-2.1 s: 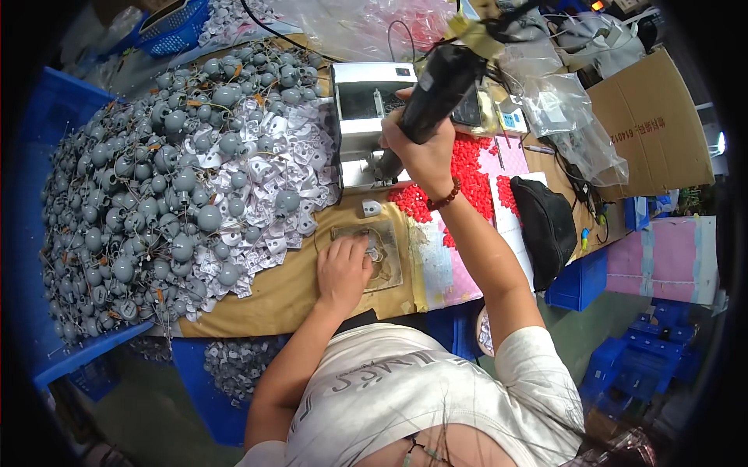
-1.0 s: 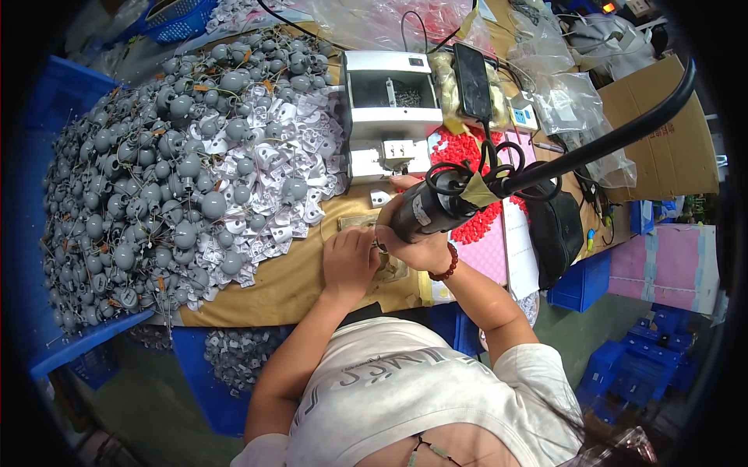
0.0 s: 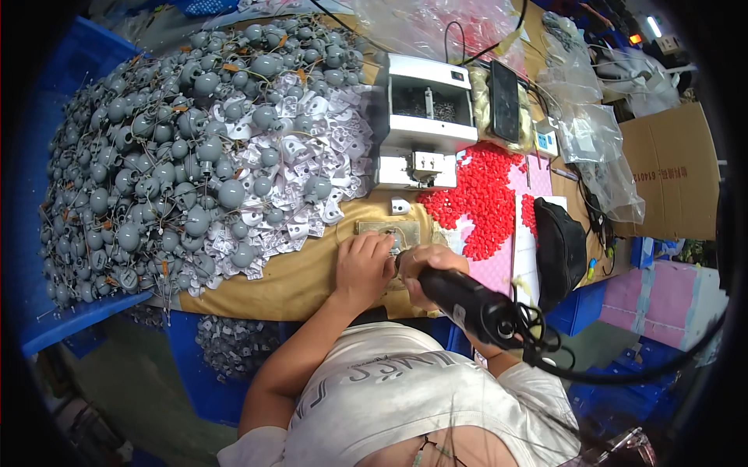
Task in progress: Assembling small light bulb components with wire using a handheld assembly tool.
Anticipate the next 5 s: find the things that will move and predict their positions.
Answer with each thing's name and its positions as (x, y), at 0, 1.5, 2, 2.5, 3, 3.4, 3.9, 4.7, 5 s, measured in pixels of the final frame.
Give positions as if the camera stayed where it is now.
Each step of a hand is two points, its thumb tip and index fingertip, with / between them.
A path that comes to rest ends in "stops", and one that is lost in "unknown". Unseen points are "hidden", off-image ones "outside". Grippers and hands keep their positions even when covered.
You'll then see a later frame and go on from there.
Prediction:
black electric screwdriver: (460, 300) (470, 162) stops
gray wired bulb shell: (394, 252) (391, 248) (391, 242) (391, 247) (342, 308) hidden hidden hidden hidden
white plastic face piece: (400, 207) (400, 207) (400, 207) (400, 207) (400, 207) (400, 207) (408, 213) (385, 251) (383, 252)
left hand: (387, 261)/(392, 240) (382, 261)/(384, 244) (383, 259)/(388, 242) (388, 257)/(392, 241) (328, 322)/(330, 301) (356, 256)/(353, 237) (409, 220)/(410, 206) (371, 252)/(372, 232) (318, 197)/(323, 170)
right hand: (405, 280)/(432, 257) (394, 230)/(389, 229) (401, 216)/(397, 217) (410, 200)/(401, 203) (458, 223)/(456, 218) (449, 231)/(451, 227) (447, 239)/(447, 231) (391, 267)/(390, 258) (390, 267)/(388, 257)

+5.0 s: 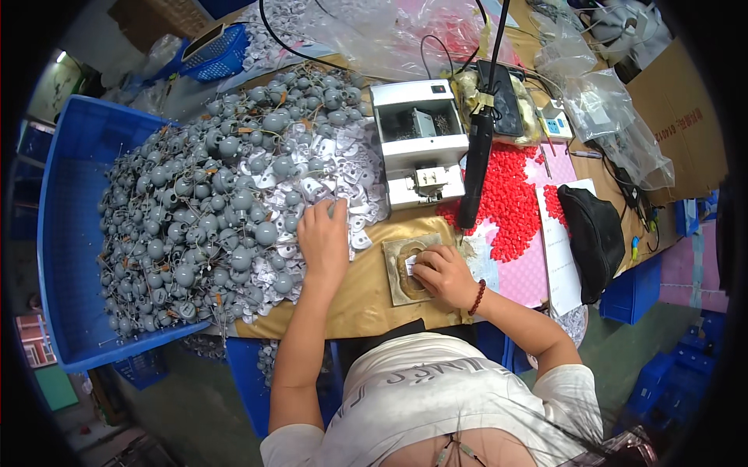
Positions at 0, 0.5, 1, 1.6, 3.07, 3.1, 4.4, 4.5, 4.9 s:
black electric screwdriver: (477, 167) (477, 167) (477, 167) (477, 167) (477, 167) (477, 167) (531, 181) (530, 160) (449, 118)
gray wired bulb shell: (332, 211) (291, 284) (394, 378) (408, 309) (429, 259) (427, 259) (417, 264) stops
left hand: (344, 225)/(343, 202) (309, 304)/(255, 259) (387, 396)/(401, 370) (412, 310)/(411, 296) (408, 282)/(414, 267) (409, 282)/(414, 267) (415, 271)/(413, 254) stops
right hand: (421, 279)/(417, 270) (423, 276)/(420, 269) (430, 298)/(425, 265) (432, 277)/(416, 268) (447, 253)/(440, 237) (445, 254)/(437, 239) (482, 183)/(519, 154) (473, 169)/(507, 133) (415, 150)/(430, 127)

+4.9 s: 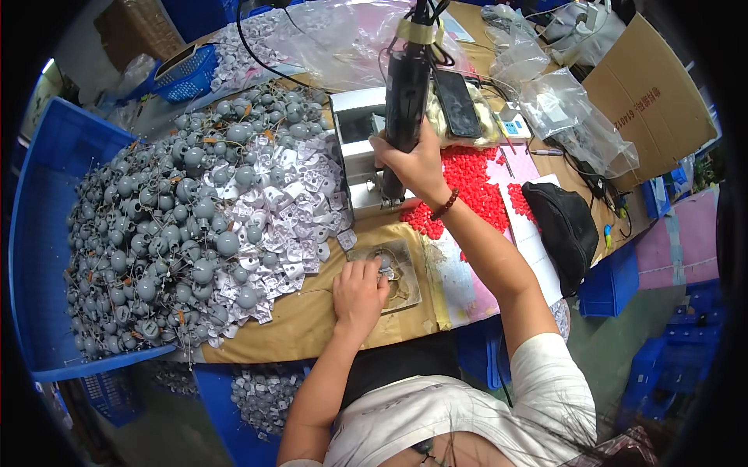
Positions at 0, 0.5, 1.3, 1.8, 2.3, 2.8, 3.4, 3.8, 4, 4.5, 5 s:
black electric screwdriver: (403, 117) (412, 214) (414, 264) (450, 169) (439, 177) stops
gray wired bulb shell: (385, 270) (383, 274) (382, 269) (382, 266) (383, 273) (384, 268) (301, 383) hidden hidden hidden hidden
white plastic face piece: (347, 239) (347, 239) (347, 239) (347, 239) (347, 239) (347, 239) (347, 239) (347, 239) (347, 234) (385, 275) (381, 274)
left hand: (381, 280)/(377, 262) (382, 280)/(375, 267) (379, 279)/(374, 262) (380, 278)/(374, 258) (381, 283)/(376, 267) (382, 280)/(378, 264) (302, 384)/(298, 368) (340, 272)/(350, 256) (343, 250)/(350, 240) (385, 284)/(383, 261) (260, 169)/(243, 154)
right hand: (371, 148)/(385, 124) (373, 246)/(382, 208) (372, 287)/(371, 251) (422, 191)/(433, 172) (385, 259)/(381, 254) (387, 227)/(382, 229) (439, 247)/(439, 243) (439, 242)/(441, 236) (438, 241)/(444, 237) (446, 241)/(446, 232) (449, 238)/(450, 231)

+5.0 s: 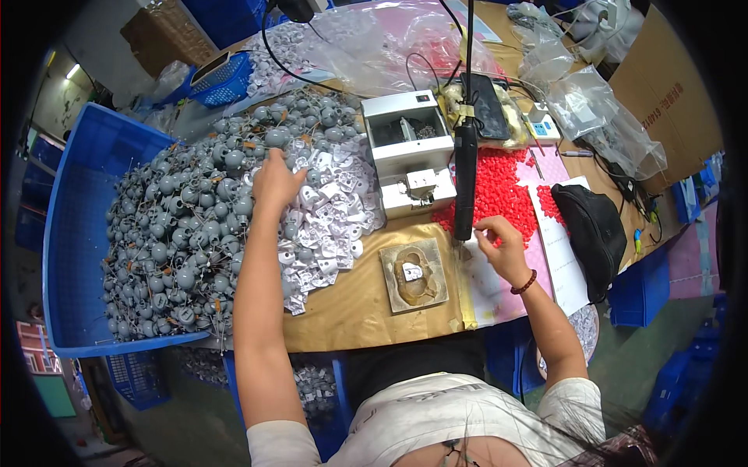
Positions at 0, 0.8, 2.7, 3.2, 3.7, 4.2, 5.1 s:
gray wired bulb shell: (277, 139) (268, 187) (250, 196) (207, 202) (288, 185) (269, 177) (208, 171)
small red plastic insert: (477, 230) hidden (412, 272) stops
left hand: (298, 171)/(281, 156) (282, 184)/(274, 155) (262, 191)/(261, 183) (209, 194)/(214, 185) (299, 176)/(296, 169) (280, 174)/(277, 169) (219, 158)/(216, 148)
right hand: (477, 238)/(479, 231) (421, 286)/(417, 276) (388, 245)/(382, 231) (340, 167)/(337, 162) (338, 116)/(325, 103) (340, 144)/(320, 134) (342, 88)/(344, 87)

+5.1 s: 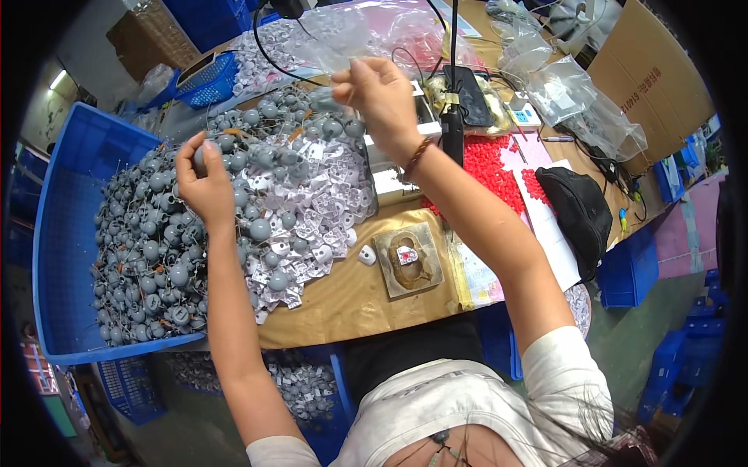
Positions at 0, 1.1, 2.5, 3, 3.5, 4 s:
gray wired bulb shell: (203, 160) (386, 295) (410, 261) (415, 260) (409, 251) (405, 248)
left hand: (214, 146)/(210, 137) (396, 281)/(389, 253) (408, 277)/(406, 257) (404, 275)/(406, 257) (402, 275)/(406, 261) (403, 269)/(402, 254)
right hand: (336, 75)/(337, 75) (418, 247)/(409, 237) (451, 258)/(441, 239) (456, 263)/(446, 245) (418, 247)/(419, 238) (406, 254)/(415, 234)

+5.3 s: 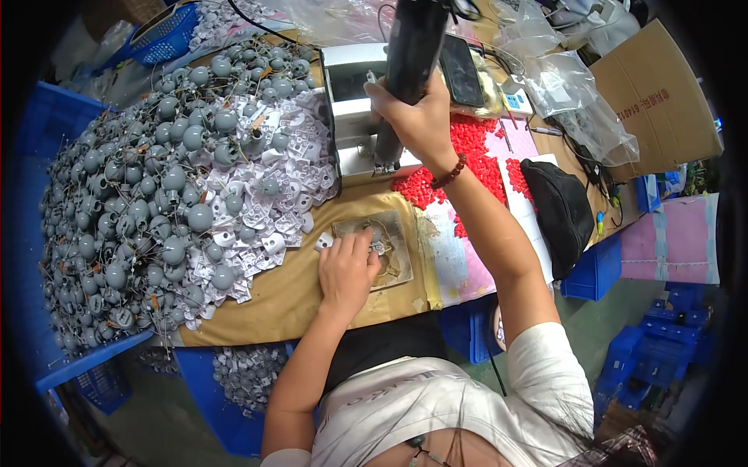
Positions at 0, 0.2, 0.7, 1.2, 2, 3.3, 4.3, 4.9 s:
black electric screwdriver: (406, 79) (406, 119) (418, 185) (413, 243) (438, 138) stops
gray wired bulb shell: (376, 245) (375, 246) hidden hidden (369, 244) (322, 293) hidden hidden
white plastic face piece: (324, 242) (324, 242) (324, 242) (324, 242) (324, 242) (324, 242) (335, 264) (370, 245)
left hand: (371, 256)/(370, 233) (371, 256)/(369, 233) (371, 255)/(367, 237) (374, 259)/(368, 237) (370, 257)/(364, 237) (328, 304)/(319, 283) (338, 283)/(338, 268) (363, 253)/(354, 231)
right hand: (368, 92)/(384, 72) (367, 150)/(377, 103) (367, 223)/(379, 171) (369, 263)/(368, 238) (433, 181)/(440, 161) (439, 180)/(428, 178) (443, 215)/(444, 211) (385, 251)/(386, 241)

